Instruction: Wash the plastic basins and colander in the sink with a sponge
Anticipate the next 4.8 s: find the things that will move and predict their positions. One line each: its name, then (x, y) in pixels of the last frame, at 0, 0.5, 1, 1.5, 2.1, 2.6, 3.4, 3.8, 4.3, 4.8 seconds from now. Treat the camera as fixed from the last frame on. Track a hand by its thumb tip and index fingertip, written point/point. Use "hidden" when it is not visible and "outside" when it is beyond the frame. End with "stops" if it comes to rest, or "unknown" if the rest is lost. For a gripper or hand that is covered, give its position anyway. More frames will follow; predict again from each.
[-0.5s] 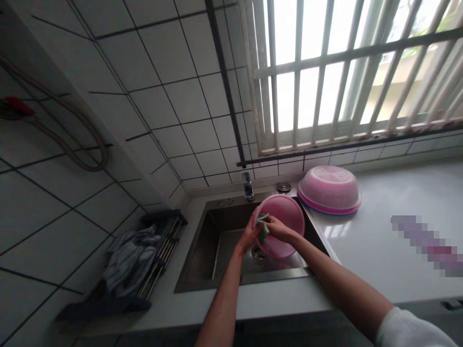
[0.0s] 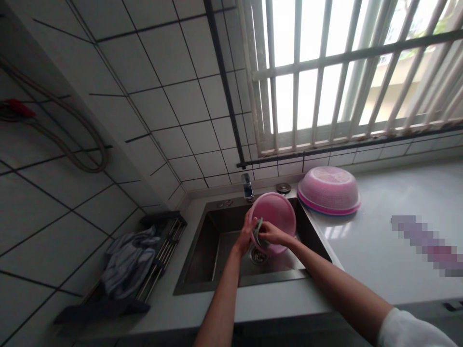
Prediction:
pink plastic basin: (273, 223) (281, 234) (279, 233) (275, 231) (276, 236) (273, 237) (277, 234) (276, 236) stops
green sponge scouring pad: (258, 234) (261, 226) (262, 219) (261, 215) (262, 217) (251, 235) (265, 215) (259, 219) (256, 224) (253, 230)
left hand: (256, 219)/(256, 211) (257, 218)/(264, 218) (256, 215)/(262, 213) (252, 216)/(258, 214) (250, 215)/(260, 215) (249, 217)/(256, 218) stops
right hand: (257, 236)/(255, 233) (262, 229)/(260, 226) (266, 218)/(264, 215) (261, 211)/(261, 212) (263, 214)/(262, 215) (254, 234)/(252, 232) (263, 215)/(263, 214) (260, 219)/(260, 219) (257, 223)/(257, 223) (252, 231)/(253, 231)

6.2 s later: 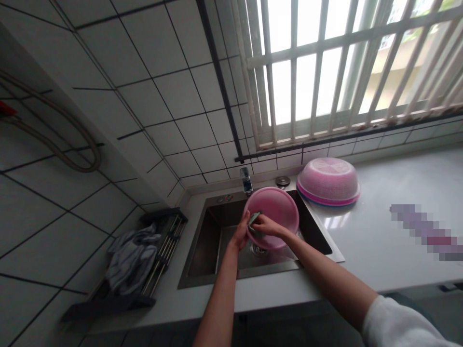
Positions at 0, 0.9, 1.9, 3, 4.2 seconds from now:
pink plastic basin: (271, 219) (276, 226) stops
green sponge scouring pad: (252, 223) (261, 208) (256, 216) (261, 206) (257, 212)
right hand: (250, 226)/(250, 226) (260, 209)/(260, 209) (258, 214)/(258, 213) (263, 205)/(263, 207) (259, 212)/(258, 213)

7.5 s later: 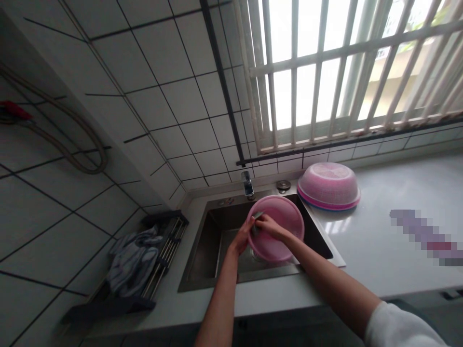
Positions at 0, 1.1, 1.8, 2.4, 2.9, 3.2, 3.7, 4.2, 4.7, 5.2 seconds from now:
green sponge scouring pad: (255, 223) (259, 216) (255, 228) (256, 242) (255, 228) (260, 215) (257, 221) (252, 229) stops
left hand: (253, 217)/(260, 217) (253, 216)/(260, 213) (253, 217)/(259, 214) (256, 219)/(259, 214) (251, 216)/(249, 210) (254, 217)/(260, 212) (252, 216)/(260, 215) (251, 216)/(258, 214) (252, 217)/(258, 214) (253, 218)/(251, 211)
right hand: (257, 222)/(256, 223) (255, 219)/(255, 222) (253, 222)/(254, 224) (255, 247)/(256, 247) (253, 230)/(254, 231) (261, 213)/(261, 215) (257, 220)/(257, 221) (252, 227)/(253, 228) (252, 223)/(252, 225) (253, 227)/(253, 227)

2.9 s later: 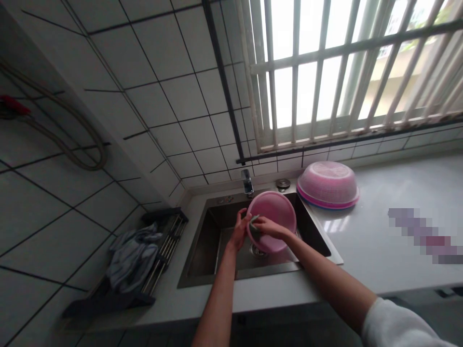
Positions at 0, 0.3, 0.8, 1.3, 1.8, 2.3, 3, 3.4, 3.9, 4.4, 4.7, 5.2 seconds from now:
pink plastic basin: (271, 222) (274, 228) (275, 230) (272, 227) (273, 227) (270, 223) (272, 230) (274, 230) (274, 231) (275, 231) (279, 228) (275, 230)
green sponge scouring pad: (254, 226) (259, 213) (256, 219) (251, 227) (253, 225) (254, 228) (251, 227) (254, 224) (253, 232) (255, 225) (262, 215) (261, 214)
left hand: (250, 214)/(249, 208) (253, 215)/(259, 210) (251, 214)/(259, 213) (250, 214)/(257, 212) (251, 215)/(257, 212) (252, 216)/(250, 209) (251, 215)/(257, 212) (252, 215)/(257, 212) (252, 216)/(257, 212) (253, 214)/(259, 212) (252, 215)/(255, 211) (255, 217)/(260, 212)
right hand: (252, 227)/(253, 228) (260, 211)/(260, 213) (256, 218)/(256, 219) (251, 224)/(252, 226) (251, 221)/(252, 223) (252, 225)/(252, 225) (251, 224)/(252, 226) (252, 223)/(252, 225) (253, 230)/(254, 231) (257, 216)/(258, 219) (262, 208)/(261, 210) (264, 208)/(264, 210)

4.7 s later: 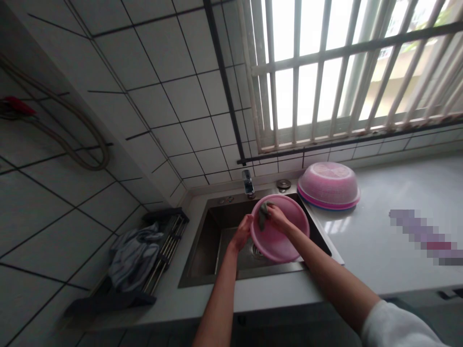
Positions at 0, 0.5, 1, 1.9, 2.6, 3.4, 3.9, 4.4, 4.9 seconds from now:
green sponge scouring pad: (263, 215) (262, 215) (258, 218) (253, 233) (256, 229) (263, 214) stops
right hand: (263, 208)/(262, 210) (265, 208)/(264, 210) (260, 214)/(259, 216) (251, 227)/(253, 230) (256, 222)/(256, 224) (263, 211)/(261, 213) (265, 207)/(264, 208) stops

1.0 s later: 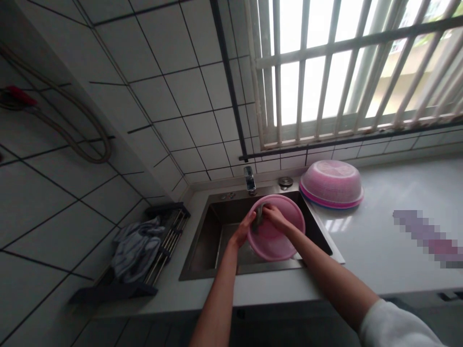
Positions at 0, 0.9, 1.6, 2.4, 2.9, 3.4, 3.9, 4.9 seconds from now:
green sponge scouring pad: (259, 215) (254, 230) (257, 226) (264, 211) (264, 210) (266, 209) (267, 211) (253, 232)
right hand: (261, 212)/(261, 213) (252, 224)/(254, 227) (257, 219)/(257, 221) (264, 208)/(263, 210) (266, 204)/(265, 205) (266, 203)/(265, 205) (267, 204)/(266, 205) (251, 231)/(252, 232)

